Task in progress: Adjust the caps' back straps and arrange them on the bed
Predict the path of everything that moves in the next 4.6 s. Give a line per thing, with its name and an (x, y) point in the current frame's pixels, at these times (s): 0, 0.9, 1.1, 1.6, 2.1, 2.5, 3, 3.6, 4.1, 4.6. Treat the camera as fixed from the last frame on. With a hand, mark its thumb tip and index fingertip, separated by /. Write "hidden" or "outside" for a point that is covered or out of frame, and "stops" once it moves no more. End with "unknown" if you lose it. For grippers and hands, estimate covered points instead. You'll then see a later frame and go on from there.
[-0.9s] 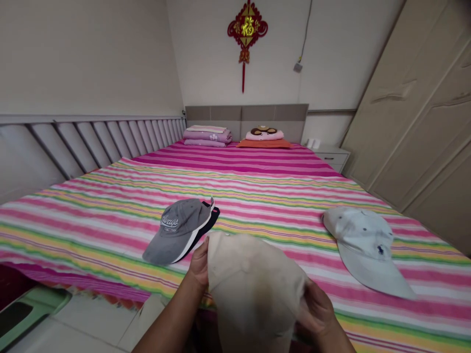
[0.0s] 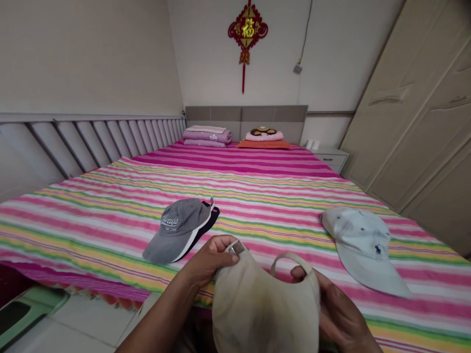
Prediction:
beige baseball cap: (265, 309) (267, 317) (266, 317) (262, 318) (266, 323) (268, 327) (271, 329) (276, 329) stops
left hand: (239, 260)/(240, 253) (255, 265)/(269, 252) (257, 266)/(268, 254) (258, 267)/(258, 253) (262, 269)/(258, 261) (265, 294)/(264, 269) (263, 287)/(268, 267) (268, 284)/(278, 266) stops
right hand: (329, 287)/(300, 277) (306, 262)/(299, 262) (298, 259)/(301, 273) (287, 262)/(290, 274) (285, 273)/(287, 283) (282, 271)/(281, 279) (282, 274)/(282, 280) (287, 272)/(287, 280) (287, 271)/(291, 282) (282, 267)/(286, 276)

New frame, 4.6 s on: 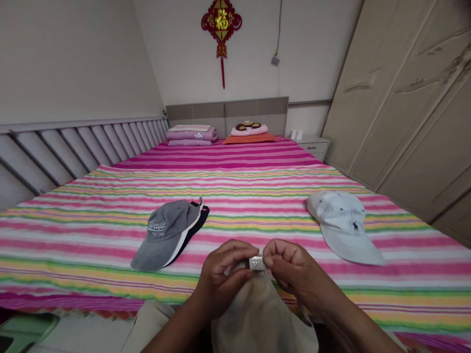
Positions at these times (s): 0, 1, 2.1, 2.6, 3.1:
beige baseball cap: (259, 316) (251, 316) (246, 318) stops
left hand: (253, 273)/(260, 254) (245, 273)/(249, 256) (248, 280)/(255, 261) (252, 286)/(258, 264) (246, 271)/(244, 274)
right hand: (263, 255)/(268, 264) (266, 262)/(273, 271) (260, 269)/(266, 263) stops

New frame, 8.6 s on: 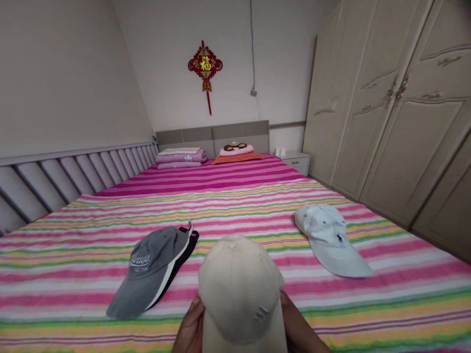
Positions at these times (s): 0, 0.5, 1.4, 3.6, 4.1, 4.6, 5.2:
beige baseball cap: (241, 292) (262, 265) (283, 233) (276, 241) stops
gray cap with Always lettering: (151, 265) (151, 265) (151, 265) (151, 265) (142, 248) (209, 287) (227, 305)
left hand: (210, 299)/(213, 284) (237, 261)/(234, 251) (268, 239)/(264, 231) (122, 309)/(119, 313) (126, 274)/(122, 262) (201, 351)/(205, 313) (202, 291)/(211, 294)

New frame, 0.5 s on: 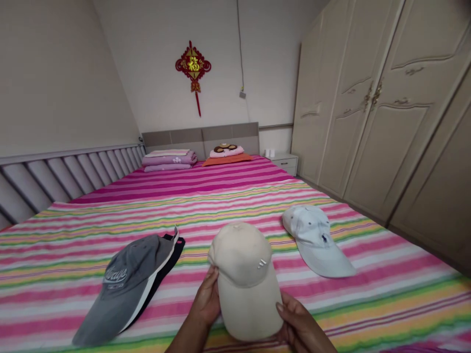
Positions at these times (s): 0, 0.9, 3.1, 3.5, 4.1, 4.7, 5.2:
beige baseball cap: (245, 276) (269, 238) (261, 247) stops
gray cap with Always lettering: (129, 282) (129, 282) (129, 280) (117, 262) (191, 302) (209, 321) (212, 333)
left hand: (222, 269)/(220, 258) (256, 243)/(252, 235) (90, 335)/(87, 341) (94, 295)/(90, 282) outside/(186, 332) (183, 307)/(193, 310) unknown
right hand: (275, 304)/(266, 294) (287, 257)/(291, 255) unknown

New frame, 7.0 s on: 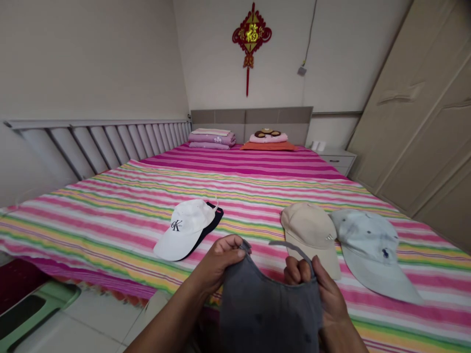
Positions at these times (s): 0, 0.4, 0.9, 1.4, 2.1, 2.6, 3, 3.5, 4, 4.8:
gray cap with Always lettering: (269, 314) (268, 319) (270, 321) (265, 319) (264, 320) (266, 322) (265, 322) (264, 323) (264, 327) (261, 332)
left hand: (246, 253)/(246, 251) (257, 256)/(261, 258) (269, 270)/(264, 260) (264, 271)/(264, 258) (257, 266)/(257, 253) (257, 266)/(258, 255) (260, 270)/(262, 259) (262, 272)/(263, 264) (262, 277)/(258, 266) (264, 284)/(259, 271)
right hand: (312, 256)/(307, 275) (301, 255)/(292, 257) (269, 260)/(277, 274) (270, 252)/(271, 268) (268, 262)/(268, 281) (266, 262)/(267, 282) (265, 265)/(266, 272) (265, 266)/(269, 265) (259, 269)/(259, 269) (270, 254)/(273, 260)

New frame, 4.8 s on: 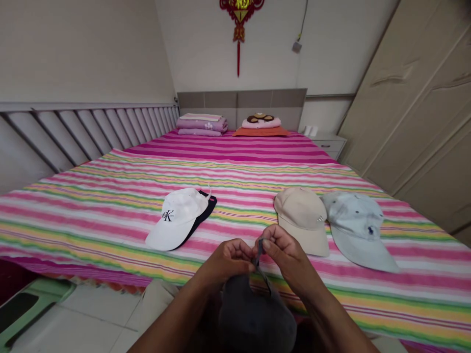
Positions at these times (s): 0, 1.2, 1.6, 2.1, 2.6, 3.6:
gray cap with Always lettering: (255, 314) (257, 329) (255, 330) (251, 321) stops
left hand: (257, 268)/(253, 256) (258, 276)/(256, 272) (256, 275)/(257, 274) (251, 264)/(247, 264) (250, 260)/(244, 262) (242, 256)/(247, 264)
right hand: (263, 239)/(266, 245) (260, 267)/(263, 264) (257, 265)/(257, 265) (259, 267)/(255, 270) (260, 266)/(252, 264) (258, 272)/(262, 281)

